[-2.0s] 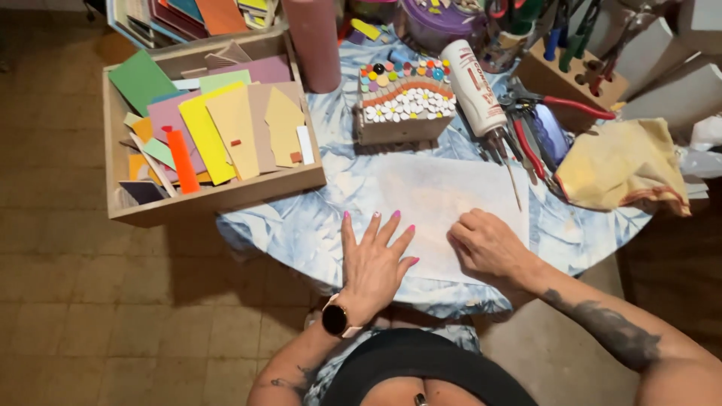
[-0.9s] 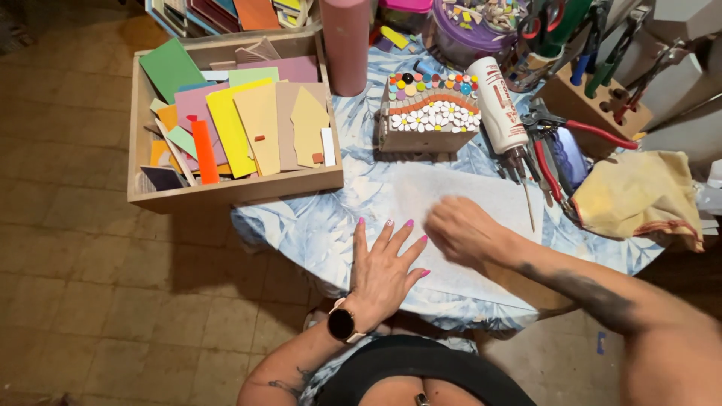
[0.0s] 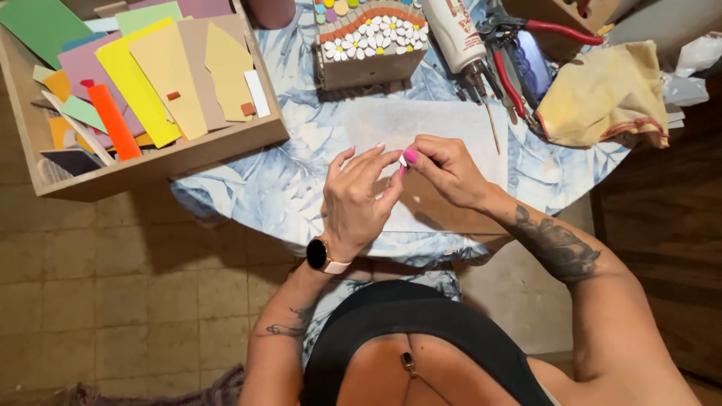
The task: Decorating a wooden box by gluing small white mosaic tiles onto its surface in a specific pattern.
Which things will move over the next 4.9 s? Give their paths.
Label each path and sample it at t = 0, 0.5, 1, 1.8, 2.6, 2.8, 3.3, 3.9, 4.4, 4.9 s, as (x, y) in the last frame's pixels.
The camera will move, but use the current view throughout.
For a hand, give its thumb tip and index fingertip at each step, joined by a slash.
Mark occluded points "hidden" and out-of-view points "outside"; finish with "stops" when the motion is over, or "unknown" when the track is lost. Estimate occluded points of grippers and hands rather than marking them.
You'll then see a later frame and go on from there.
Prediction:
small white petal tile: (403, 161) hidden hidden (401, 182) hidden hidden hidden (398, 181) stops
left hand: (399, 174)/(401, 155) (397, 185)/(391, 161) (376, 213)/(377, 187) (402, 194)/(402, 167) (383, 212)/(375, 183) (381, 211)/(373, 184) (382, 213)/(374, 186) (396, 190)/(395, 174) (388, 218)/(383, 191) (389, 226)/(381, 192)
right hand: (408, 152)/(411, 170) (411, 177)/(418, 180) (348, 125)/(360, 130) (403, 185)/(407, 193) (429, 195)/(438, 194) (380, 178)/(393, 175) (470, 185)/(468, 181) (404, 174)/(408, 187) (423, 195)/(429, 193) (388, 190)/(397, 183)

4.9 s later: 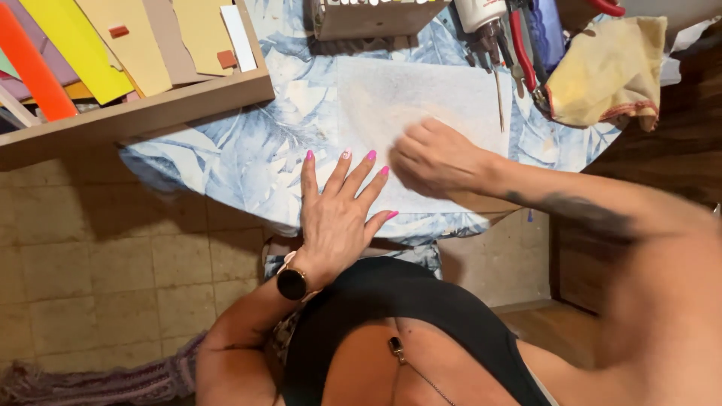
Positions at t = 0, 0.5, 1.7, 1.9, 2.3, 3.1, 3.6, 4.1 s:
left hand: (396, 210)/(387, 171) (398, 178)/(395, 146) (391, 203)/(384, 170) (389, 209)/(383, 171) (395, 192)/(390, 159) (416, 178)/(415, 163) (388, 200)/(382, 170) (397, 195)/(387, 161)
right hand: (393, 169)/(403, 161) (422, 152)/(427, 163) (361, 126)/(374, 127) (355, 100)/(369, 112) (471, 144)/(472, 137) (416, 163)/(415, 173) (356, 117)/(371, 119) (453, 168)/(458, 159)

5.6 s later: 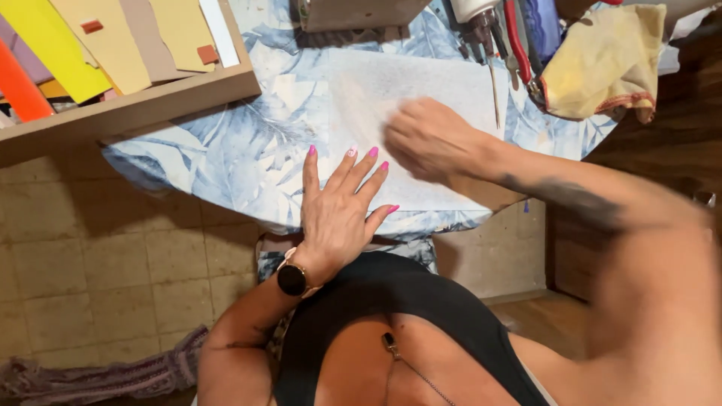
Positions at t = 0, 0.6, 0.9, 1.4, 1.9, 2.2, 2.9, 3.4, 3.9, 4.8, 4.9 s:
small white petal tile: hidden (418, 154) (417, 149) (416, 153) (415, 153) (412, 152) (442, 120) (441, 62) (419, 47) (422, 58) (421, 58)
white glue bottle: (476, 11) (476, 11) (476, 11) (476, 11) (476, 11) (476, 11) (476, 11) (476, 11) outside outside outside
left hand: (395, 204)/(385, 168) (412, 169)/(426, 140) (408, 162)/(419, 138) (410, 162)/(410, 130) (409, 163)/(412, 147) (407, 163)/(409, 147) (442, 127)/(438, 123) (441, 71)/(439, 64) (423, 58)/(410, 50) (422, 58)/(415, 59) (421, 59)/(415, 60)
right hand: (387, 150)/(400, 146) (424, 153)/(415, 165) (426, 146)/(413, 160) (420, 158)/(419, 164) (424, 156)/(419, 166) (417, 163)/(418, 167) (457, 121)/(452, 118) outside outside (524, 32)/outside (521, 34)/outside

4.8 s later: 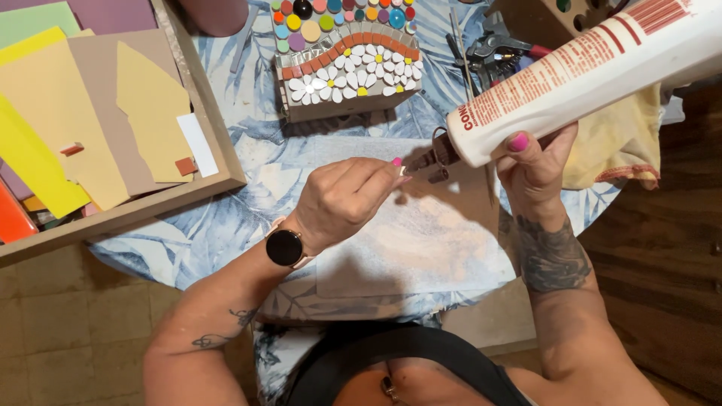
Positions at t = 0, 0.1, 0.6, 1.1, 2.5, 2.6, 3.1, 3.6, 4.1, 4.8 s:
small white petal tile: (403, 170) (402, 170) (401, 171) (399, 173) (384, 152) (380, 149) (374, 135) (368, 79) stops
white glue bottle: (575, 79) (574, 79) (574, 83) (575, 90) (441, 21) stops
left hand: (403, 170)/(396, 171) (402, 171)/(395, 172) (398, 167)/(393, 173) (399, 177)/(387, 177) (374, 152)/(377, 169) (367, 147)/(372, 166) (360, 133)/(375, 150) (361, 134)/(370, 128) (359, 135)/(367, 134) (358, 134)/(367, 135)
right hand: (509, 136)/(553, 90) (507, 136)/(554, 89) (507, 143)/(555, 95) (515, 146)/(563, 90) (452, 47)/(460, 36) (432, 110)/(428, 100) (390, 130)/(390, 134) (377, 75)/(376, 73) (370, 77)/(367, 73) (372, 82)/(373, 77)

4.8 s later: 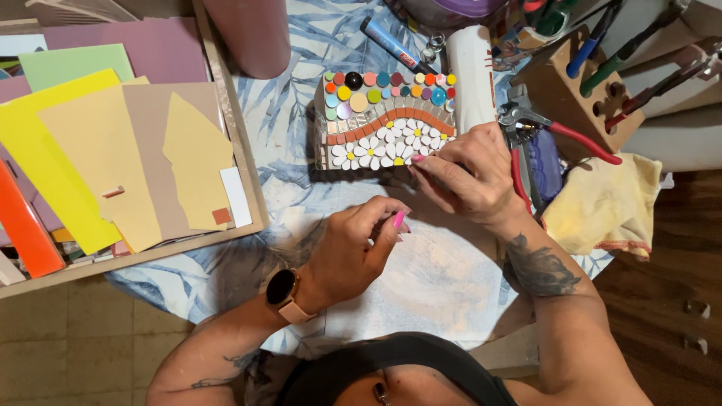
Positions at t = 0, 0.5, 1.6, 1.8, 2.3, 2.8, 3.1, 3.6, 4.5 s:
right hand: (417, 165)/(418, 161) (413, 166)/(418, 158) (413, 164)/(422, 159) (414, 165)/(421, 161) (413, 165)/(419, 159) (417, 178)/(420, 169) (418, 172)/(419, 166) (416, 174)/(418, 167) (399, 167)/(461, 142)

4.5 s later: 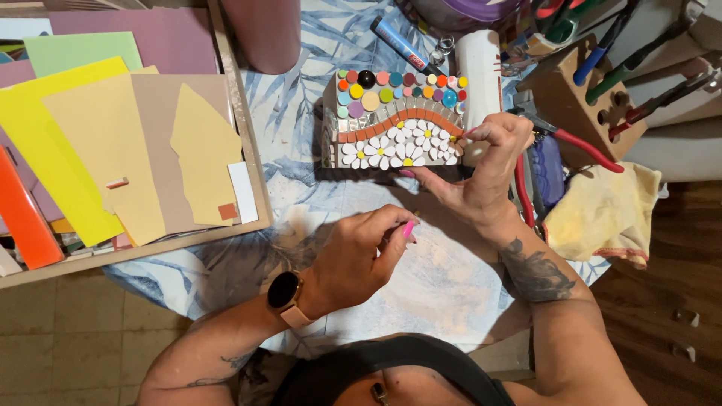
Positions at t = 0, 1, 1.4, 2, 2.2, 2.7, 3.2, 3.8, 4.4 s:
tiny yellow round tile: (416, 213) (416, 213) (421, 215) (429, 231) (424, 233) (425, 218) (447, 183) (443, 170) (445, 168)
left hand: (406, 226)/(416, 224) (393, 212)/(397, 209) (398, 212)/(392, 216) (410, 241)/(427, 219) (406, 244)/(429, 230) (407, 244)/(427, 210) (412, 245)/(431, 214) (411, 241)/(434, 215) (414, 242)/(436, 219)
right hand: (409, 167)/(474, 144) (564, 190)/(530, 193) (423, 228)/(438, 215) (435, 240)/(438, 230) (433, 239)/(434, 231) (427, 225)/(437, 218) (450, 185)/(461, 178) (450, 168)/(455, 164) (449, 167)/(461, 158)

